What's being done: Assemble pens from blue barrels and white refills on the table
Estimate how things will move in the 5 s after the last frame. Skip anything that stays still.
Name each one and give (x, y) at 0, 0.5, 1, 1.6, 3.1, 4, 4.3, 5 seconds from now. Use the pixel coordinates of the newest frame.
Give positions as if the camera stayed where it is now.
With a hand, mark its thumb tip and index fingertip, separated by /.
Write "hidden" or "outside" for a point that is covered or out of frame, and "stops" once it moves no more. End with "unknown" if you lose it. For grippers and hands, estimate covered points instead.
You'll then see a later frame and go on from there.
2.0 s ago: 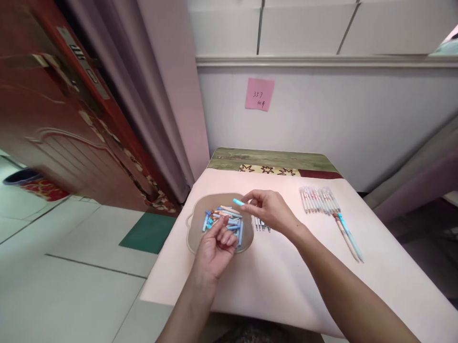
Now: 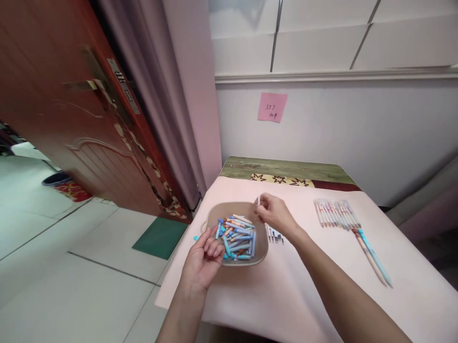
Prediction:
turquoise pen upper section: (199, 238) (198, 239) (215, 244) hidden (249, 232) hidden hidden hidden
white pen refill: (258, 202) (236, 211) (245, 221) (278, 190) (276, 213) (264, 201) (253, 200) (248, 199)
peach pen barrel: hidden hidden (227, 218) (254, 231) (285, 226) (257, 207) (244, 207) (238, 211)
left hand: (211, 230)/(213, 228) (210, 230)/(211, 229) (229, 232)/(226, 245) (253, 247)/(244, 257) (252, 228)/(255, 229) (250, 210)/(248, 219) (239, 209)/(235, 217) (231, 213)/(230, 219)
right hand: (260, 209)/(254, 208) (240, 221)/(243, 218) (228, 229)/(230, 232) (271, 195)/(267, 194) (284, 228)/(285, 230) (257, 207)/(259, 210) (255, 201)/(252, 203) (250, 200)/(245, 199)

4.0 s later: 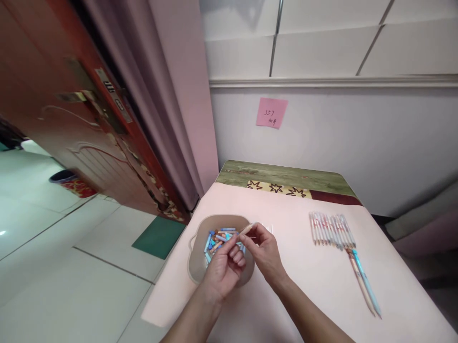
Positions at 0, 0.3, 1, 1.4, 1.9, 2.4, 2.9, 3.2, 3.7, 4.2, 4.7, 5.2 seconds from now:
turquoise pen upper section: hidden hidden hidden hidden (199, 242) (198, 243) (203, 245) hidden hidden hidden hidden (227, 230)
white pen refill: (250, 227) (240, 224) (233, 226) (263, 218) (246, 230) (235, 228) (226, 226) (253, 227) (301, 222) (292, 223) (264, 224) (242, 236)
peach pen barrel: (243, 232) (230, 231) (224, 233) (222, 246) (235, 268) (235, 268) (235, 268) hidden hidden hidden hidden hidden
pale blue pen barrel: hidden hidden hidden hidden hidden hidden hidden (236, 229) (254, 235) (265, 237) (256, 232) (254, 249)
left hand: (237, 234)/(233, 244) (226, 231)/(221, 240) (218, 234)/(216, 242) (223, 241)/(222, 245) (202, 240)/(200, 240) (201, 242)/(202, 232) (208, 245)/(208, 238) (228, 237)/(230, 241) (248, 234)/(247, 242) (256, 238)/(257, 243) (249, 236)/(249, 240) (232, 230)/(232, 227)
right hand: (241, 236)/(244, 238) (240, 228)/(237, 228) (234, 228)/(231, 224) (270, 206)/(271, 208) (250, 216)/(247, 217) (227, 235)/(232, 233) (230, 231)/(230, 225) (239, 224)/(240, 219) (316, 203)/(302, 206) (308, 207)/(293, 210) (252, 237)/(252, 230) (255, 255)/(256, 255)

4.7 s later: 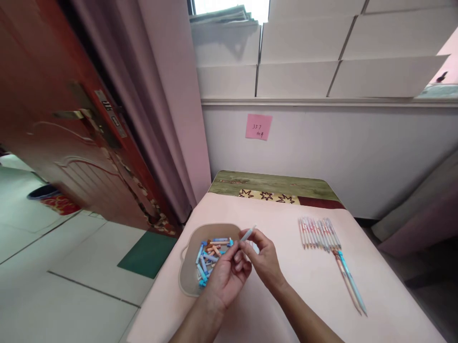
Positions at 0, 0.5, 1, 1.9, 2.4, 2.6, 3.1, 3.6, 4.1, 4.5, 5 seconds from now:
turquoise pen upper section: hidden (219, 237) (219, 239) (220, 235) (218, 236) (215, 235) (218, 233) (226, 236) (242, 246) (267, 246) (267, 251)
white pen refill: (253, 229) (233, 242) (227, 245) hidden hidden hidden hidden hidden hidden hidden hidden
pale blue pen barrel: (245, 237) (244, 254) (241, 256) (239, 249) (236, 252) (236, 249) (238, 251) (242, 257) (254, 268) (271, 276) (274, 285)
left hand: (240, 242)/(239, 245) (223, 236)/(223, 233) (226, 238)/(226, 237) (228, 235)/(227, 237) (227, 236)/(225, 239) (224, 236)/(222, 238) (229, 235)/(226, 237) (238, 241)/(233, 242) (257, 253)/(250, 256) (202, 248)/(197, 245) (202, 254)/(202, 253)
right hand: (242, 241)/(242, 235) (245, 259)/(246, 260) (243, 257)/(243, 256) (240, 250)/(239, 249) (236, 252)/(238, 250) (241, 256)/(241, 256) (237, 253)/(241, 256) (240, 262)/(245, 262) (254, 273)/(257, 278) (271, 270)/(266, 272) (272, 277)/(268, 275)

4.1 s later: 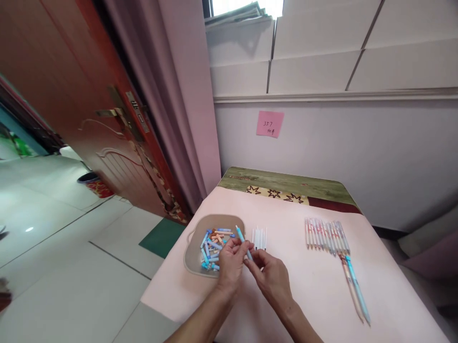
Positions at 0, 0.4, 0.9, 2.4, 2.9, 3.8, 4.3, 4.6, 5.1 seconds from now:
turquoise pen upper section: (240, 234) (263, 237) (263, 242) (249, 235) (247, 234) (256, 238) (253, 237) (253, 237) (260, 245)
pale blue pen barrel: (249, 255) (264, 264) (266, 273) (253, 263) (249, 263) (264, 269) (262, 266) (261, 267) (265, 270)
small turquoise pen topper: hidden hidden hidden hidden hidden (246, 218) (249, 224) (248, 224) (257, 233)
left hand: (252, 242)/(247, 244) (204, 232)/(200, 230) (204, 238)/(205, 237) unknown
right hand: (248, 259)/(251, 265) (264, 259)/(261, 261) (264, 265)/(261, 264) (253, 252)/(250, 255) (249, 252)/(247, 255) (262, 263)/(258, 266) (259, 262)/(257, 266) (259, 263)/(256, 267) (264, 270)/(265, 273)

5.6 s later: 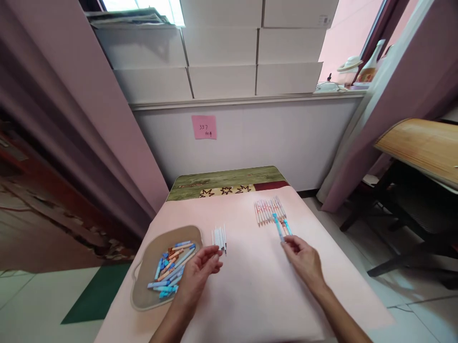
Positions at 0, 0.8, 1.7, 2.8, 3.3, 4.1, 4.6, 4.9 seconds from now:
turquoise pen upper section: (278, 224) (288, 231) (276, 235) stops
pale blue pen barrel: (284, 243) (296, 251) (286, 255) stops
small turquoise pen topper: (275, 216) (286, 226) (275, 229) stops
left hand: (219, 254)/(218, 246) (128, 262)/(130, 260) (174, 263)/(175, 266) (112, 277)/(107, 274) (106, 282)/(106, 277) (121, 273)/(122, 269) stops
right hand: (283, 244)/(283, 243) (299, 244)/(300, 244) (185, 263)/(183, 266) (167, 262)/(166, 264) (178, 250)/(179, 253) (169, 276)/(164, 277) (165, 292)/(161, 290) (176, 259)/(174, 258)

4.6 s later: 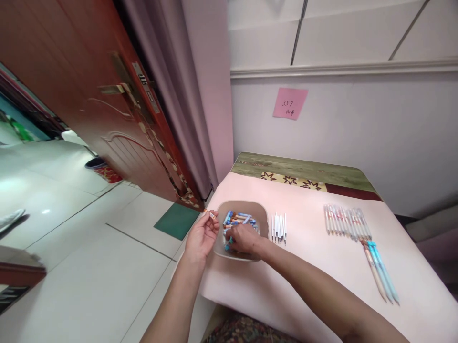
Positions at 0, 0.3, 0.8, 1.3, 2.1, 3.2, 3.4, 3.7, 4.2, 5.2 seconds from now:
peach pen upper section: (212, 215) (211, 216) (211, 216) (218, 217) (237, 219) (215, 216) (216, 217) (228, 218) (233, 217) (226, 225)
tiny pale pen insert: hidden hidden hidden hidden hidden hidden (239, 226) (247, 217) (244, 218) (240, 220)
left hand: (211, 213)/(212, 212) (210, 214)/(212, 213) (210, 214)/(211, 213) (219, 218)/(220, 216) (233, 221)/(235, 219) (212, 216)/(214, 213) (215, 218)/(216, 214) (228, 219)/(229, 217) (234, 218)/(236, 216) (238, 225)/(236, 221)
right hand: (233, 244)/(230, 240) (243, 222)/(240, 220) (235, 237)/(230, 237) (237, 227)/(235, 226) (242, 224)/(249, 224) (232, 244)/(231, 243) (241, 229)/(238, 231) (247, 216)/(249, 220) (245, 219)/(245, 219) (241, 217)/(239, 225)

